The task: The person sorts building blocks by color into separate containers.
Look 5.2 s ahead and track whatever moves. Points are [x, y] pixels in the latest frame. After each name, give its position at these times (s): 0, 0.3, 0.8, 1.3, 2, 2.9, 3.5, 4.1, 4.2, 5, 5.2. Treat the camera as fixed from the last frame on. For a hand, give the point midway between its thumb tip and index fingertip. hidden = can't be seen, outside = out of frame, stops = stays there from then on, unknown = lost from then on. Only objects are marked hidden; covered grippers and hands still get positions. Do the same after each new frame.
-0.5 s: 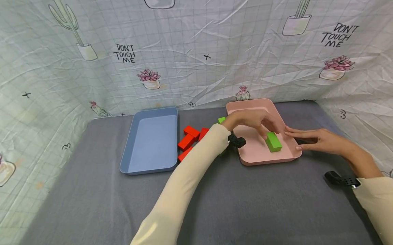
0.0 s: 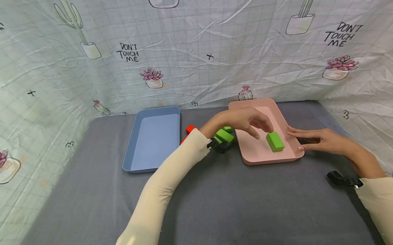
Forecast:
green rectangular block: [218, 142] [218, 142] [218, 142] [218, 142] [219, 146] [220, 151] [225, 155] [225, 155] [225, 155] [230, 154] [232, 152]
left hand: [264, 136] [259, 139] [244, 141] [228, 142] [218, 146] [220, 154] [225, 158] [226, 158] [226, 158] [232, 157] [233, 155]

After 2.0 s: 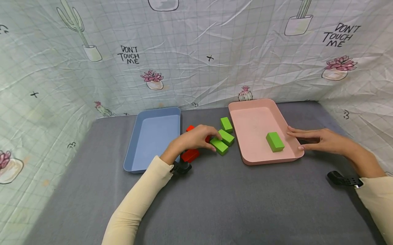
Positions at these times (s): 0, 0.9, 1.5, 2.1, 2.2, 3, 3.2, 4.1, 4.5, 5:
green rectangular block: [219, 146] [220, 151] [224, 155] [225, 155] [225, 155] [230, 154] [231, 152] [233, 148] [235, 146] [238, 143]
left hand: [218, 146] [220, 154] [226, 158] [226, 158] [226, 158] [232, 157] [233, 155] [234, 150] [235, 148] [238, 145]

